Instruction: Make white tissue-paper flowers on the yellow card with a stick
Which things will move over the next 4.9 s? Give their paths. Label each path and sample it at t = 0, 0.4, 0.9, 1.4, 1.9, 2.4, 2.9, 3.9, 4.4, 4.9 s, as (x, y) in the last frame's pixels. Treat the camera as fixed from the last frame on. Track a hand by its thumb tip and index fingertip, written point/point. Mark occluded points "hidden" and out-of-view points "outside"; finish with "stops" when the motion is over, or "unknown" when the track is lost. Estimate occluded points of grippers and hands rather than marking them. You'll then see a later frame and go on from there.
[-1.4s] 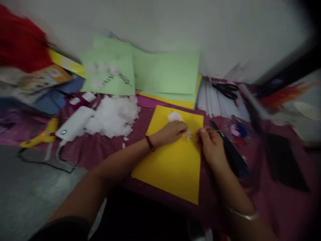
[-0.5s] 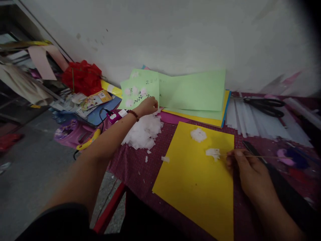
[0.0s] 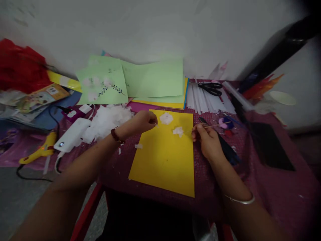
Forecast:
thin wooden stick: (206, 127) (203, 128) (204, 128) (209, 126) (208, 128) (202, 128) stops
small white tissue piece: hidden hidden (165, 135) (181, 134) (178, 134) (175, 128) (171, 123) (171, 134) (174, 140) (179, 134)
left hand: (151, 125)/(154, 126) (154, 120)/(154, 124) (166, 131)/(166, 129) (174, 132)/(179, 132) (172, 131)/(177, 131) (169, 125)/(176, 123) (170, 125)/(175, 120) (170, 131)/(175, 129) (176, 136)/(175, 135) (176, 132)/(178, 133)
right hand: (196, 125)/(192, 130) (189, 128)/(188, 135) (190, 125)/(189, 132) (197, 124)/(195, 130) (195, 126)/(192, 134) (188, 128)/(187, 135) (186, 129)/(185, 137) (187, 127)/(185, 133) (187, 127)/(186, 133) (188, 127)/(187, 131)

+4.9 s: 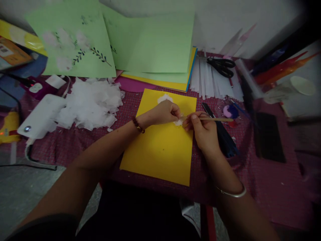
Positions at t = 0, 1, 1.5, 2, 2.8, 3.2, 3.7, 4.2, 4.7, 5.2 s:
thin wooden stick: (207, 119) (191, 131) (202, 126) (216, 120) (205, 140) (213, 124) (207, 123) (208, 120) (212, 122) (201, 125)
small white tissue piece: hidden hidden hidden (112, 74) (180, 124) (168, 109) (168, 114) (174, 122) (177, 122) (178, 119)
left hand: (175, 119)/(178, 121) (152, 109)/(155, 110) (106, 80)/(111, 80) (109, 76)/(110, 77) (182, 126)/(177, 125) (169, 111)/(167, 112) (166, 113)/(166, 114) (172, 120)/(171, 120) (174, 119)/(177, 121) (174, 117)/(176, 118)
right hand: (192, 114)/(189, 119) (181, 131)/(181, 131) unknown

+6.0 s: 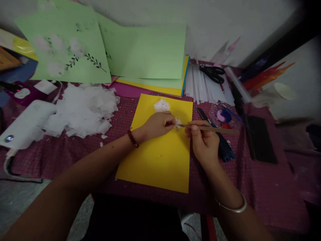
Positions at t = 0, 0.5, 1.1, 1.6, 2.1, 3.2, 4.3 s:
thin wooden stick: (207, 129) (206, 124) (206, 198) outside (201, 234) (211, 230) (229, 232)
left hand: (173, 125)/(174, 128) (178, 122)/(176, 127) (112, 137)/(115, 135) (125, 144)/(122, 145) (141, 198)/(150, 180) (159, 201)/(173, 192) (162, 205)/(173, 185)
right hand: (193, 125)/(188, 125) (197, 124)/(193, 124) (203, 197)/(189, 186) outside (200, 232)/(196, 212) outside/(204, 229) outside/(222, 233)

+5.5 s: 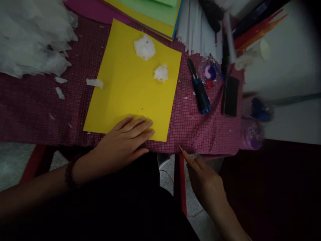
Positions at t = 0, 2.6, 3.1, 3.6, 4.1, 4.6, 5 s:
thin wooden stick: (187, 156) hidden hidden (184, 91) (173, 110) (221, 72) (194, 75)
small white tissue piece: hidden hidden hidden (52, 33) (146, 103) (154, 49) (154, 55)
left hand: (147, 148)/(154, 133) outside (57, 76)/(72, 68) (31, 12)/(45, 34) (153, 94)/(152, 96) (153, 39)/(151, 45) (150, 54)/(149, 55)

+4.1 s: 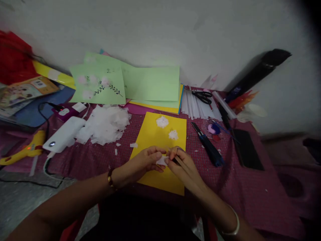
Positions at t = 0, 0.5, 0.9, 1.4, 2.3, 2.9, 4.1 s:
thin wooden stick: (181, 166) (211, 139) (195, 139) (194, 137) (193, 138) (194, 143) (194, 139)
small white tissue piece: (162, 161) (167, 127) (168, 127) (168, 127) (167, 131) (168, 131) (172, 138)
left hand: (165, 157)/(166, 155) (166, 124)/(165, 125) (165, 127)/(165, 127) (166, 128)/(165, 128) (165, 130)/(165, 131) (166, 130)/(167, 127) (171, 133)/(174, 132)
right hand: (166, 160)/(171, 160) (200, 129)/(187, 130) (182, 139)/(179, 140) (181, 135)/(179, 136) (183, 136)/(179, 136) (181, 140)/(177, 139) (184, 137)/(179, 137)

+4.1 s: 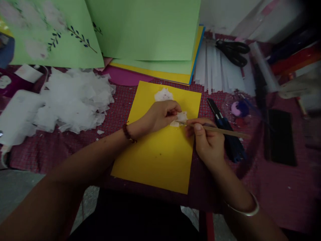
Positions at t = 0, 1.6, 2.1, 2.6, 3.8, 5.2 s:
thin wooden stick: (213, 129) (219, 123) (219, 124) (220, 126) (226, 121) (219, 124)
small white tissue piece: hidden hidden hidden hidden (170, 122) (179, 116)
left hand: (175, 117)/(179, 115) (118, 41)/(128, 65) (100, 131)/(100, 128) (81, 114)/(84, 116) (170, 121)/(167, 121) (177, 112)/(177, 115)
right hand: (195, 126)/(187, 125) (202, 120)/(194, 121) unknown

